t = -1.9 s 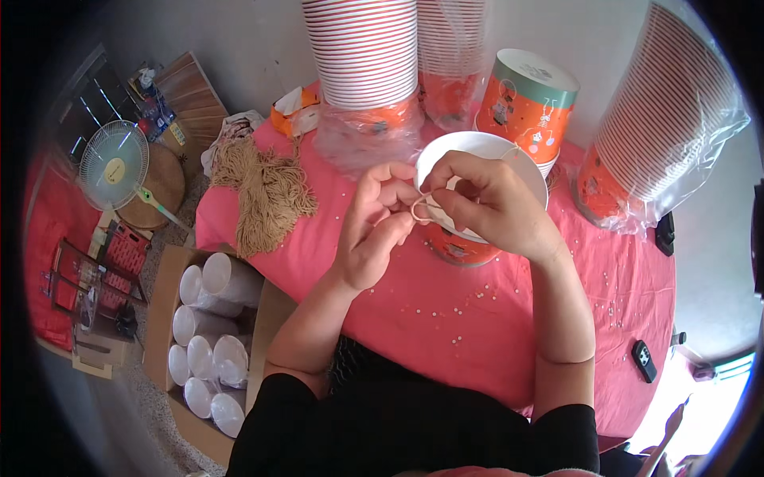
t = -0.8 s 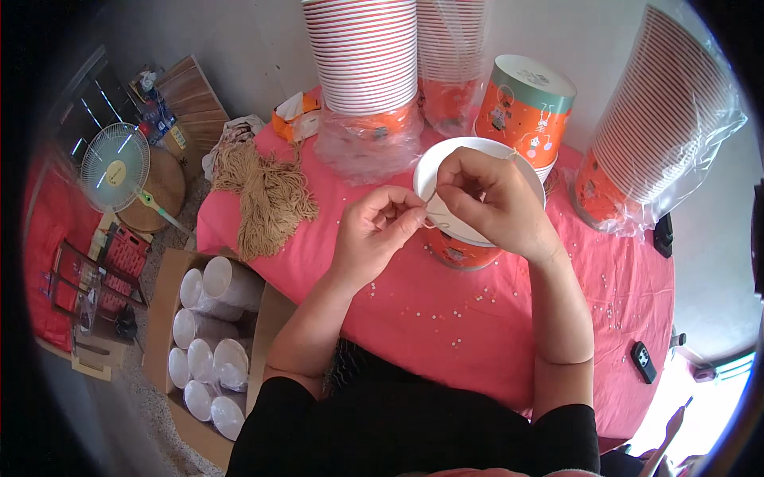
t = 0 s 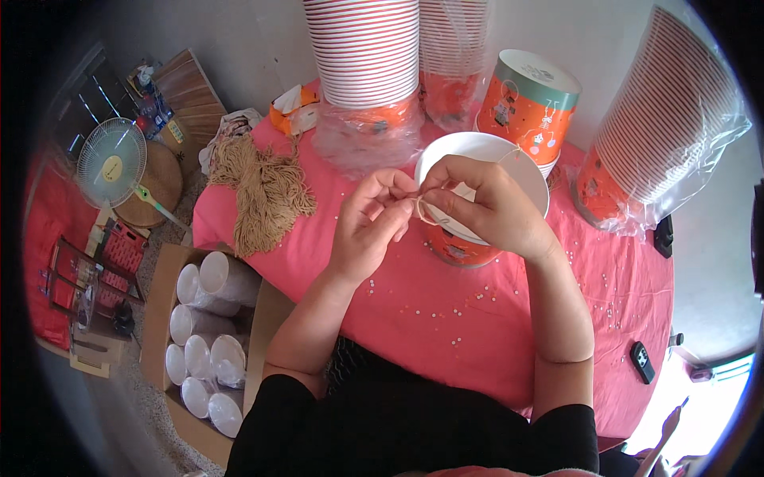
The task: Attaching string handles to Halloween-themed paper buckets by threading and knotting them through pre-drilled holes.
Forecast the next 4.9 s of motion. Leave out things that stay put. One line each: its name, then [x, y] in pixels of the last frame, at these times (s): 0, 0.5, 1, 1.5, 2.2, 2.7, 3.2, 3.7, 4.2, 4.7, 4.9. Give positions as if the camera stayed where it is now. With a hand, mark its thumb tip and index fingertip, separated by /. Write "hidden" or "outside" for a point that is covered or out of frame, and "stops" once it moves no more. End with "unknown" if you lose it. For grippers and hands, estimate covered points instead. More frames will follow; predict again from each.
left hand: [407, 199]/[411, 186] [422, 213]/[424, 206] [421, 210]/[423, 199] [412, 204]/[415, 200] [408, 201]/[411, 200] [412, 198]/[416, 198] [409, 196]/[411, 197] [404, 197]/[415, 197] [405, 205]/[417, 205] [413, 208]/[413, 206] [413, 207]/[412, 202]
right hand: [433, 200]/[430, 196] [441, 192]/[441, 189] [441, 204]/[442, 204] [457, 198]/[451, 186] [445, 206]/[444, 196] [441, 204]/[439, 199] [445, 207]/[440, 199] [436, 215]/[434, 204] [432, 217]/[434, 206] [434, 214]/[433, 207] [431, 211]/[430, 198]

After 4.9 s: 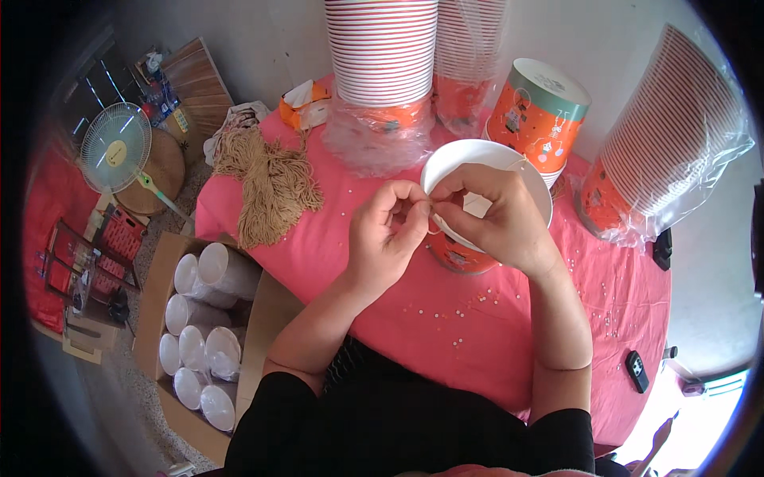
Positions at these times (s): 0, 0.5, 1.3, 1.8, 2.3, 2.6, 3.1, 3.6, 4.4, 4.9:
tan twine handle: [432, 211] [435, 210] [432, 208] [423, 199] [421, 198] [419, 202] [420, 201] [426, 211] [439, 202] [464, 180]
left hand: [425, 206]/[424, 202] [423, 211]/[425, 198] [420, 204]/[422, 197] [409, 201]/[412, 194] [400, 193]/[404, 188] [399, 187]/[402, 187] [403, 186]/[408, 185] [399, 191]/[415, 185] [434, 206]/[436, 200] [427, 228]/[424, 223]
right hand: [443, 211]/[443, 198] [446, 206]/[448, 196] [453, 209]/[452, 201] [439, 205]/[441, 199] [441, 217]/[446, 216] [439, 228]/[446, 225] [433, 238]/[444, 233] [452, 203]/[451, 194] [460, 193]/[462, 186] [503, 157]/[509, 153]

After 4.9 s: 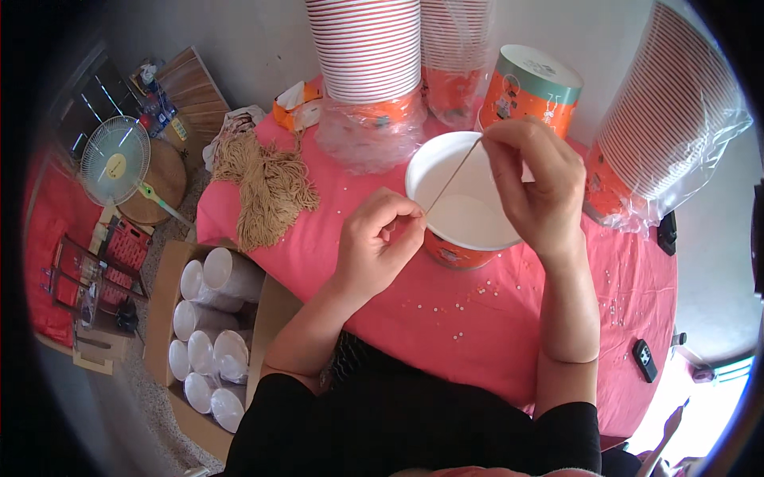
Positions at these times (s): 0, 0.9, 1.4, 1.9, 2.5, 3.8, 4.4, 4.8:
orange Halloween paper bucket: [468, 200] [472, 200] [458, 185] [447, 164] [524, 44] [531, 101] [517, 98] [517, 98]
tan twine handle: [456, 172] [466, 170] [508, 153] [516, 142] [525, 130] [559, 140] hidden hidden
left hand: [420, 222]/[415, 218] [426, 224]/[425, 216] [390, 184]/[386, 168] [376, 150]/[379, 156] [402, 169]/[402, 164] [418, 195]/[419, 188] [420, 197]/[422, 190] [425, 199]/[426, 193]
right hand: [490, 145]/[495, 140] [505, 140]/[509, 133] [517, 151]/[523, 145] [486, 192]/[474, 158] [598, 3]/[588, 1] [586, 80]/[571, 78] [571, 40]/[575, 42] outside

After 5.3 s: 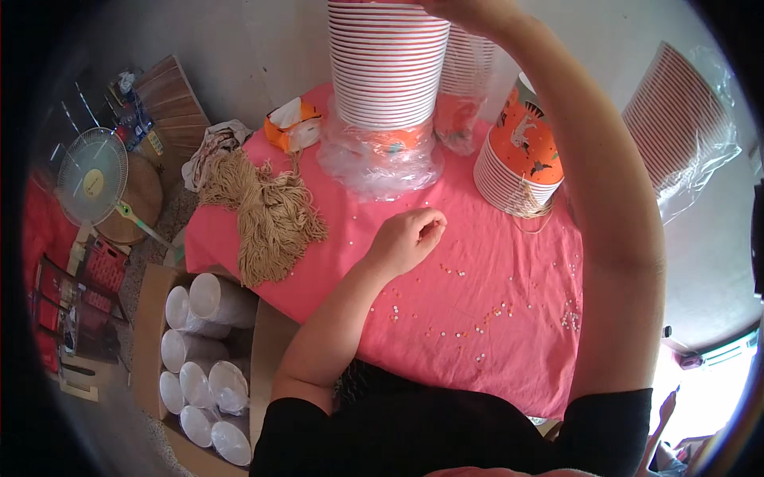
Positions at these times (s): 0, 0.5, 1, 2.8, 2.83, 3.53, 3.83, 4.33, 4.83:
orange Halloween paper bucket: [388, 4] outside [441, 221] [481, 224] stops
tan twine handle: hidden hidden hidden hidden hidden [348, 275] [364, 279] [393, 288] [387, 282]
left hand: [442, 228]/[441, 224] [415, 198]/[403, 175] [373, 188]/[388, 170] [305, 206]/[304, 199] [305, 206]/[304, 198] [347, 245]/[350, 239] [359, 277]/[356, 268] [412, 287]/[413, 285] [439, 292]/[447, 292]
right hand: outside outside [528, 210]/[518, 203] [476, 267]/[460, 252] [475, 267]/[461, 252] [470, 274]/[472, 253] [475, 272]/[473, 255] [474, 274]/[477, 259] [461, 306]/[462, 294]

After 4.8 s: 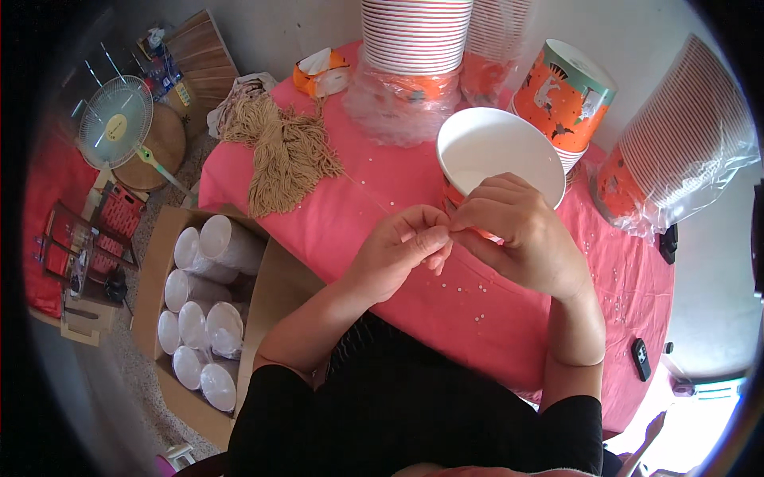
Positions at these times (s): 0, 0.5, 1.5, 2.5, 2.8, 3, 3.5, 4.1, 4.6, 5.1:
tan twine handle: [388, 209] [352, 189] [435, 169] [486, 161] [468, 173] [456, 179] [428, 158] [476, 171] [453, 153] [464, 150]
left hand: [442, 229]/[450, 232] [426, 189]/[420, 189] [439, 171]/[436, 162] [386, 188]/[390, 178] [371, 205]/[383, 198] [379, 206]/[398, 192] [400, 164]/[404, 153] [454, 180]/[456, 172] [434, 164]/[443, 171] [439, 165]/[451, 167]
right hand: [462, 245]/[464, 230] [477, 209]/[482, 196] [482, 180]/[480, 166] [702, 151]/[688, 138] [726, 215]/[727, 215] [590, 242]/[576, 235] [498, 201]/[498, 192] [503, 166]/[492, 160] [487, 165]/[483, 154] [487, 154]/[490, 149]

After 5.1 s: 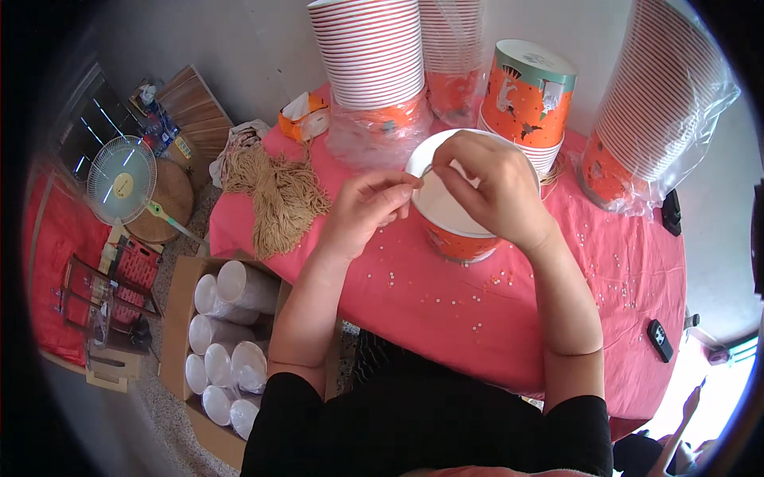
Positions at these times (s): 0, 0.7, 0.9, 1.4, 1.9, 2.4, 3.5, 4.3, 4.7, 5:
tan twine handle: [425, 173] [423, 199] [422, 199] [421, 205] [422, 203] [409, 197] [425, 195] [414, 180] [434, 167] [444, 163]
left hand: [407, 190]/[420, 190] [408, 200]/[413, 197] [411, 205]/[416, 199] [418, 209]/[416, 202] [414, 206]/[410, 199] [396, 195]/[402, 194] [402, 210]/[403, 210] [397, 191]/[396, 184] [397, 203]/[401, 196] [397, 204]/[409, 191]
right hand: [444, 173]/[446, 167] [431, 193]/[435, 183] [429, 194]/[435, 184] [431, 198]/[434, 194] [433, 207]/[437, 208] [424, 201]/[425, 190] [447, 188]/[452, 180] [452, 191]/[447, 178] [476, 155]/[477, 146] [477, 140]/[481, 138]

